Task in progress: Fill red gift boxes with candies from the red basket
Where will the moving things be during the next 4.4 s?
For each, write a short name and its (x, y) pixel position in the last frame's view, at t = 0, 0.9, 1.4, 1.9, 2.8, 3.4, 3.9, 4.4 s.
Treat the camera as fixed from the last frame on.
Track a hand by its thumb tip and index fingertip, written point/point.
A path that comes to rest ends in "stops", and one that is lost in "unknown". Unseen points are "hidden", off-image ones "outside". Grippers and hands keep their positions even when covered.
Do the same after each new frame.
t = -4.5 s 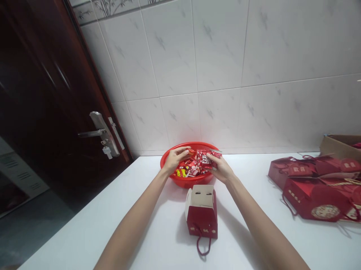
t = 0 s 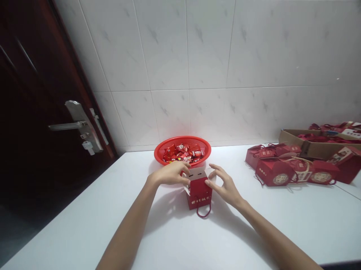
red hexagonal gift box with cord handles: (199, 191) (198, 191) (199, 195) (202, 193) (202, 192) (205, 178) (221, 181) (228, 187)
left hand: (192, 183)/(187, 183) (196, 185)/(198, 174) (204, 185)/(198, 180) (208, 183)/(197, 178) (188, 168)/(189, 165) (219, 144)/(219, 150) (224, 178)/(213, 159) (229, 187)/(222, 168)
right hand: (206, 179)/(210, 181) (205, 182)/(201, 179) (210, 176)/(209, 174) (213, 178)/(209, 172) (206, 182)/(203, 180) (198, 156)/(200, 149) (210, 154)/(211, 146) (229, 166)/(222, 157)

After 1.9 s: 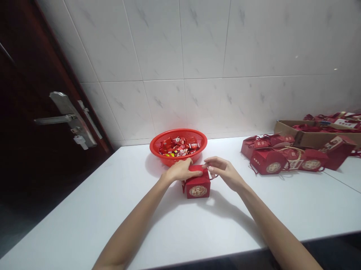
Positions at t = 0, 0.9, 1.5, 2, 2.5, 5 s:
red hexagonal gift box with cord handles: (197, 183) (197, 182) (200, 169) (216, 171) (223, 177) hidden
left hand: (203, 173)/(192, 169) (182, 160)/(184, 156) (213, 134)/(213, 140) (218, 168)/(208, 150) (223, 176)/(217, 159) outside
right hand: (208, 168)/(204, 163) (201, 172)/(198, 171) (193, 147)/(194, 140) (205, 145)/(206, 137) (224, 156)/(217, 148) (191, 237)/(185, 244)

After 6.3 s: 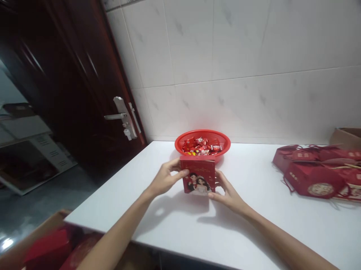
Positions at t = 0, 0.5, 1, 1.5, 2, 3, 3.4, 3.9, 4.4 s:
red gift box with wedding couple picture: (199, 176) (207, 173) (206, 173) (206, 173) (205, 172) (206, 172) (205, 172) (205, 173) (206, 176)
left hand: (190, 171)/(192, 164) (199, 156)/(197, 160) (199, 154)/(193, 160) (199, 143)/(198, 146) (213, 152)/(214, 145) (213, 154)/(209, 152) (214, 154)/(211, 152) (208, 143)/(201, 146) (199, 145)/(189, 148)
right hand: (208, 192)/(207, 169) (212, 184)/(211, 170) (209, 182)/(209, 167) (209, 184)/(210, 169) (210, 184)/(211, 167) (209, 183)/(210, 169) (209, 183)/(210, 169) (210, 183)/(210, 169) (220, 173)/(215, 168)

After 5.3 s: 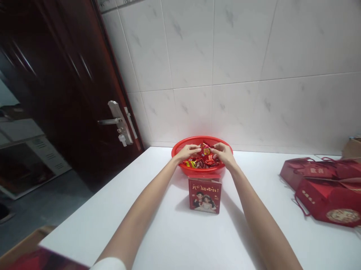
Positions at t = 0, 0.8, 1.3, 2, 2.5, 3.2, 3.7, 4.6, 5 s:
handful of red wrapped candies: (208, 149) (213, 155) (215, 160) (215, 154) (211, 148) (213, 151) (212, 152) (206, 161) (209, 161)
right hand: (209, 148)/(214, 148) (212, 152)/(212, 152) (211, 154)/(213, 155) (214, 147)/(215, 146) (208, 147)/(212, 145) (208, 146)/(212, 147) (209, 146)/(211, 147) (204, 170)/(205, 164) (209, 163)/(210, 162)

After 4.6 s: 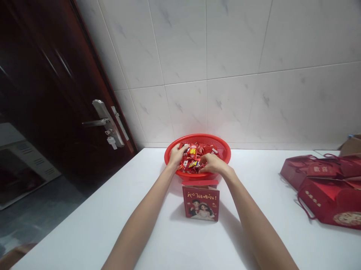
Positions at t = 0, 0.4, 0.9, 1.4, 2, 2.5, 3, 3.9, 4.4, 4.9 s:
handful of red wrapped candies: (202, 163) (206, 163) (211, 150) (212, 150) (213, 147) (216, 143) (215, 142) (207, 147) stops
left hand: (191, 144)/(188, 146) (193, 144)/(189, 147) (192, 144)/(189, 147) (192, 144)/(189, 147) (200, 152)/(200, 150) (199, 146)/(195, 146) (195, 143)/(194, 143) (193, 143)/(195, 144) (189, 166)/(193, 159) (193, 145)/(192, 140)
right hand: (200, 173)/(201, 167) (205, 165)/(207, 163) (209, 148)/(214, 148) (209, 150)/(210, 145) (208, 147)/(211, 143) (211, 140)/(213, 139) (211, 137)/(211, 139) (201, 146)/(204, 142) (202, 146)/(206, 142) (203, 144)/(207, 141)

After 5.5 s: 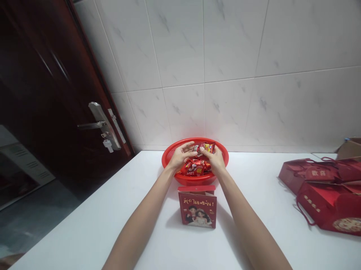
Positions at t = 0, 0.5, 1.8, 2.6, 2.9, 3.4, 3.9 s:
left hand: (197, 153)/(195, 143) (198, 153)/(195, 143) (193, 157)/(187, 157) (205, 138)/(205, 145) (207, 140)/(206, 144) (202, 138)/(202, 142) (200, 140)/(202, 139)
right hand: (200, 147)/(204, 144) (198, 149)/(201, 145) (203, 145)/(205, 144) (204, 145)/(204, 144) (204, 140)/(202, 142) (204, 142)/(205, 143) (206, 143)/(207, 142)

